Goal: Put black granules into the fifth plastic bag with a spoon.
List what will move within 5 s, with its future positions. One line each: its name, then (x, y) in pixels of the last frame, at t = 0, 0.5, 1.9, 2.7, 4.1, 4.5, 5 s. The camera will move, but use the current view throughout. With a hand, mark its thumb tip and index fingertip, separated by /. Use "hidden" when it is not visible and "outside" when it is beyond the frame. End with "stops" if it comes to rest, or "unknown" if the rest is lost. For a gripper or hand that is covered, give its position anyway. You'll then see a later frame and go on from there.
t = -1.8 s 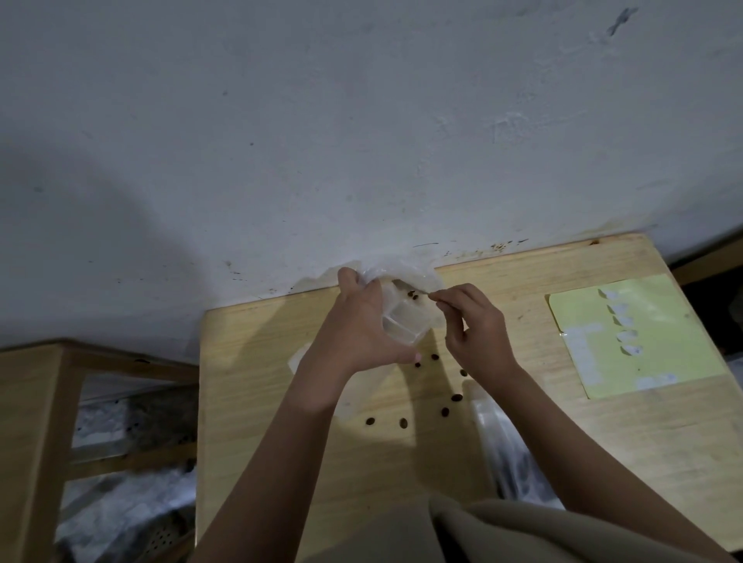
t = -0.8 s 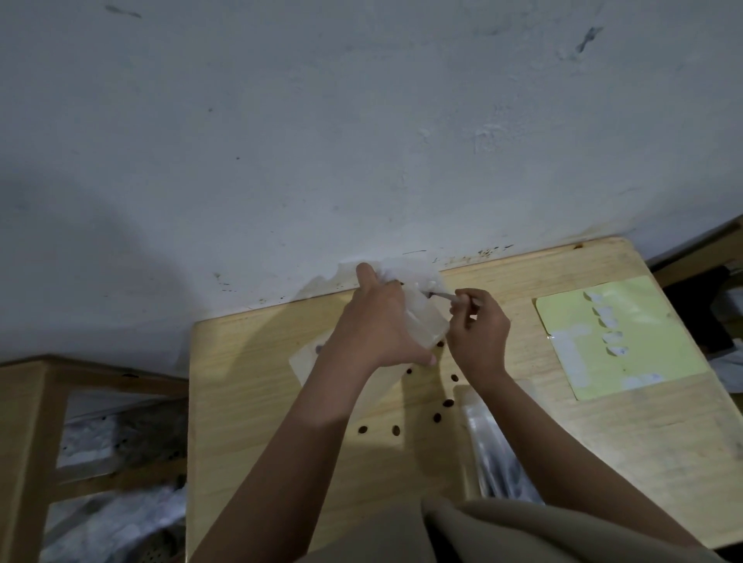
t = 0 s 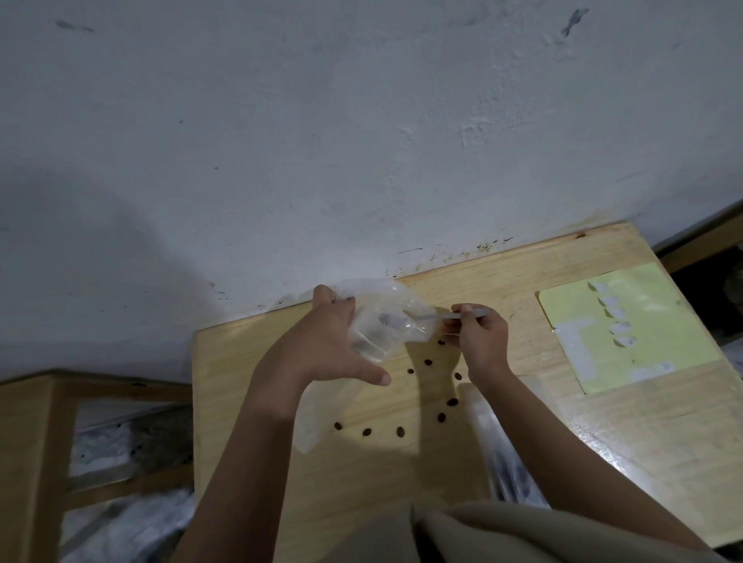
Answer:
metal spoon: (438, 316) (449, 302) (463, 297) (423, 297) (425, 307) (431, 308) (446, 307)
crumpled clear plastic bag: (385, 306) (387, 293) (373, 297) (372, 299) (364, 294) (358, 293) (355, 297)
zip bag of black granules: (331, 389) (350, 373) (351, 370) (344, 397) (338, 383) stops
left hand: (391, 377)/(356, 308) (402, 379)/(369, 297) (400, 368)/(352, 296) (392, 369)/(344, 313) (390, 346)/(330, 292) (381, 343)/(323, 293) (381, 355)/(331, 304)
right hand: (466, 307)/(453, 312) (489, 303)/(476, 302) (512, 283)/(497, 288) (440, 306)/(430, 300) (454, 309)/(442, 308) (466, 311)/(451, 311) (488, 307)/(474, 309)

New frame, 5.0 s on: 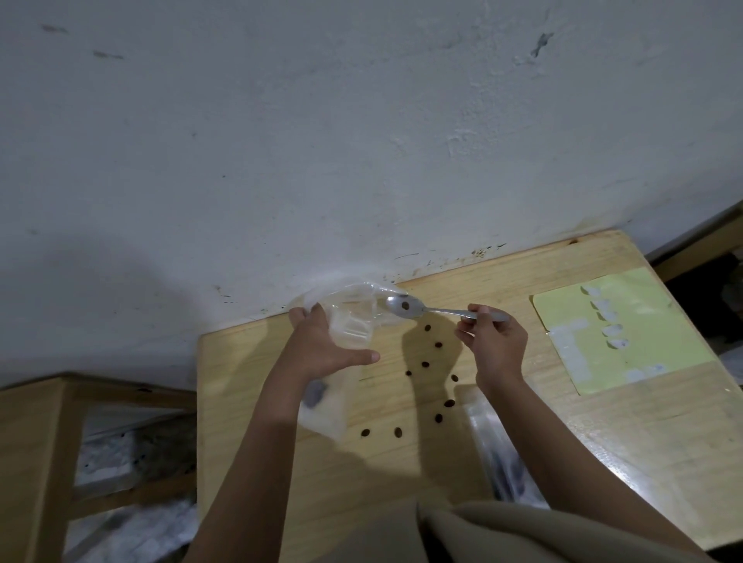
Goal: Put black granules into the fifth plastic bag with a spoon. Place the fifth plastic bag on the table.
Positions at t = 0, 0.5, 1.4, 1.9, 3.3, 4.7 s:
metal spoon: (441, 310) (417, 319) (389, 298) (453, 291) (451, 311) (451, 311)
crumpled clear plastic bag: (355, 302) (366, 314) (350, 331) stops
zip bag of black granules: (332, 381) (339, 382) (336, 393) (339, 409) (446, 452) (540, 475)
left hand: (378, 355)/(331, 308) (380, 379)/(338, 312) (379, 375)/(321, 312) (380, 394)/(322, 322) (408, 401)/(414, 408) (497, 425)/(495, 434)
right hand: (481, 310)/(469, 311) (455, 310)/(441, 312) (409, 309)/(399, 297) (493, 291)/(482, 285) (470, 398)/(475, 404) (563, 431)/(570, 438)

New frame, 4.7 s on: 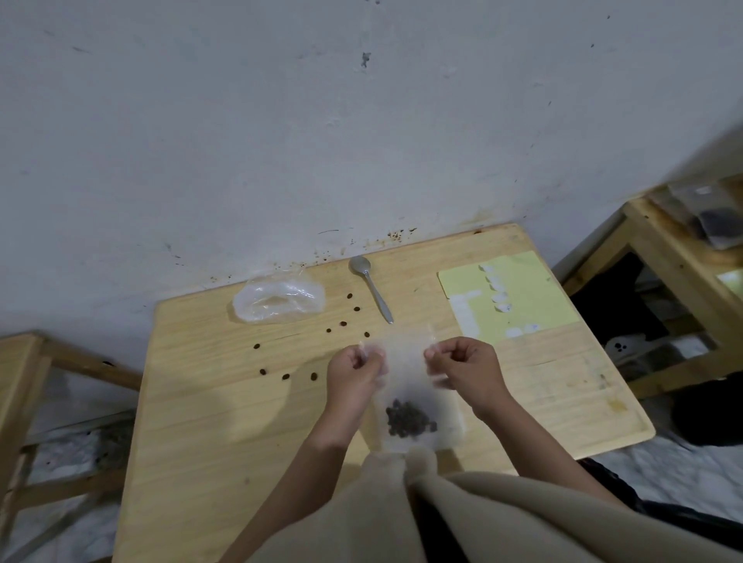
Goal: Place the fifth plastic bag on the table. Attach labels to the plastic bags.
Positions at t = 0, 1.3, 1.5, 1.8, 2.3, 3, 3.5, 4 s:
zip bag of black granules: (409, 389) (427, 354) (440, 335) (438, 317) (434, 306) (379, 331) (192, 369) (179, 330)
small white label: (488, 269) (488, 269) (488, 269) (490, 266) (481, 255) (373, 310) (188, 330) (179, 306)
left hand: (380, 351)/(378, 360) (408, 326)/(393, 301) (420, 310)/(419, 290) (419, 299)/(416, 279) (414, 296)/(417, 273) (371, 309)/(367, 296) (177, 344)/(161, 321) (175, 357)/(161, 341)
right hand: (427, 352)/(431, 357) (443, 318)/(449, 334) (462, 296)/(469, 310) (500, 263)/(502, 265) (491, 253)/(492, 257) (374, 307)/(402, 301) (223, 365)/(217, 332) (201, 337)/(208, 315)

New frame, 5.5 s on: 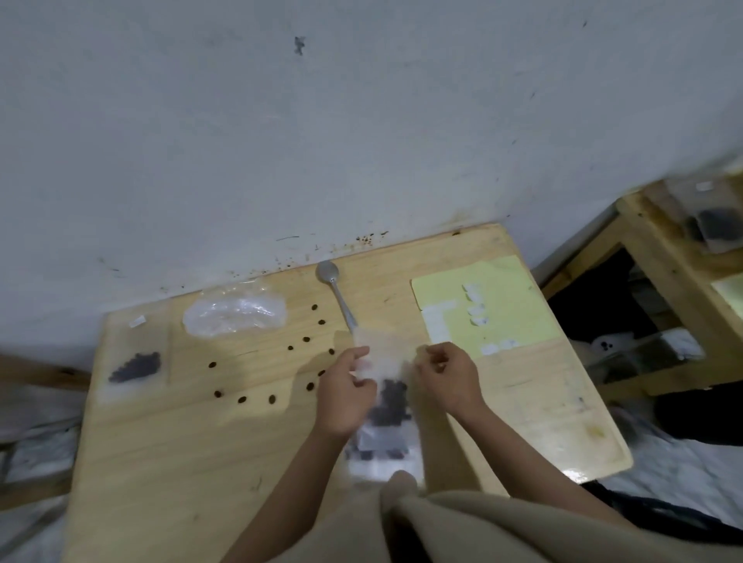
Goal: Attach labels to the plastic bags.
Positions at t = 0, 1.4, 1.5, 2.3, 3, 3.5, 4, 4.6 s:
zip bag of black granules: (387, 392) (359, 372) (332, 386) (131, 379) (130, 346) stops
zip bag of black granules: hidden (379, 423) (379, 423) (379, 423) (379, 423) (379, 423) (385, 399) (401, 342)
small white label: (470, 289) (340, 329) (312, 340) (100, 357) (124, 321) (132, 321) stops
left hand: (364, 382)/(369, 346) (339, 336)/(334, 313) (308, 346)/(303, 327) (103, 383)/(87, 363) (127, 374)/(113, 360) (305, 404)/(304, 388) (361, 382)/(359, 357) (379, 325)/(375, 295)
right hand: (417, 359)/(426, 353) (342, 330)/(356, 330) (312, 340)/(333, 339) (138, 384)/(143, 364) (159, 363)/(168, 351) (387, 391)/(402, 382) (417, 368)/(422, 366) (482, 295)/(480, 301)

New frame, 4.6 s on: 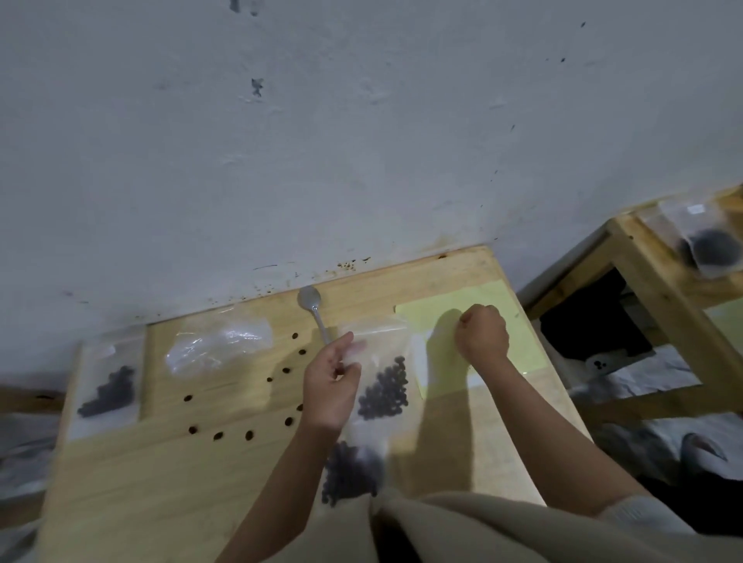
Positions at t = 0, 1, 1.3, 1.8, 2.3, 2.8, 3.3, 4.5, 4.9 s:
zip bag of black granules: (378, 381) (278, 433) (176, 466) (68, 443) (102, 380) stops
zip bag of black granules: (354, 467) (354, 467) (354, 467) (354, 467) (354, 467) (354, 467) (349, 455) (375, 416) (383, 395)
small white label: (467, 316) (275, 393) (177, 431) (59, 401) (94, 356) (100, 355) stops
small white label: (462, 340) (462, 340) (462, 340) (462, 340) (462, 340) (462, 340) (462, 340) (469, 332) (404, 346)
left hand: (354, 363)/(351, 331) (266, 407)/(261, 388) (163, 435)/(154, 422) (33, 427)/(16, 401) (85, 399)/(73, 391) (118, 408)/(110, 387) (295, 456)/(293, 428) (346, 400)/(339, 369) (357, 374)/(348, 345)
right hand: (467, 325)/(464, 331) (275, 396)/(281, 397) (175, 435)/(203, 421) (92, 444)/(90, 416) (116, 379)/(137, 357) (156, 397)/(164, 380) (366, 451)/(388, 433) (471, 336)/(468, 337) (406, 345)/(417, 355)

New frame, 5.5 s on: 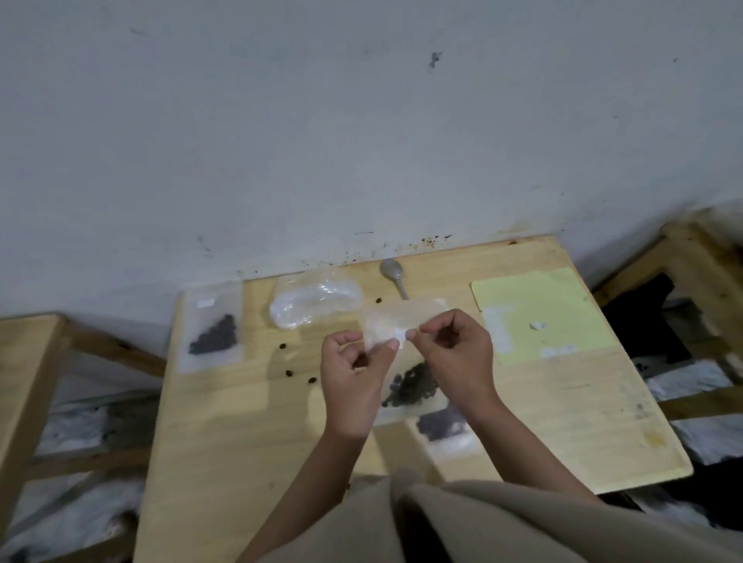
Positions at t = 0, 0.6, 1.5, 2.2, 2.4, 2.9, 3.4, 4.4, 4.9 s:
zip bag of black granules: (406, 362) (216, 372) (203, 324) stops
zip bag of black granules: (445, 420) (445, 420) (445, 420) (426, 401) (429, 402) (455, 374) (464, 361) stops
small white label: (401, 334) (211, 335) (203, 299) stops
small white label: (537, 325) (537, 325) (537, 325) (537, 325) (537, 325) (537, 325) (538, 320) (462, 337) (455, 342)
left hand: (394, 343)/(364, 335) (183, 347)/(157, 341) (201, 345)/(182, 330) (410, 402)/(406, 391) (410, 392)/(404, 376) (431, 366)/(423, 347) (440, 358)/(440, 335) (435, 376)/(450, 326) (447, 350)/(440, 343)
right hand: (409, 333)/(426, 337) (240, 393)/(235, 354) (233, 341)/(242, 320) (451, 403)/(466, 388) (453, 398)/(465, 383) (556, 328)/(560, 322) (541, 316)/(544, 323) (465, 333)/(477, 341) (464, 343)/(474, 345)

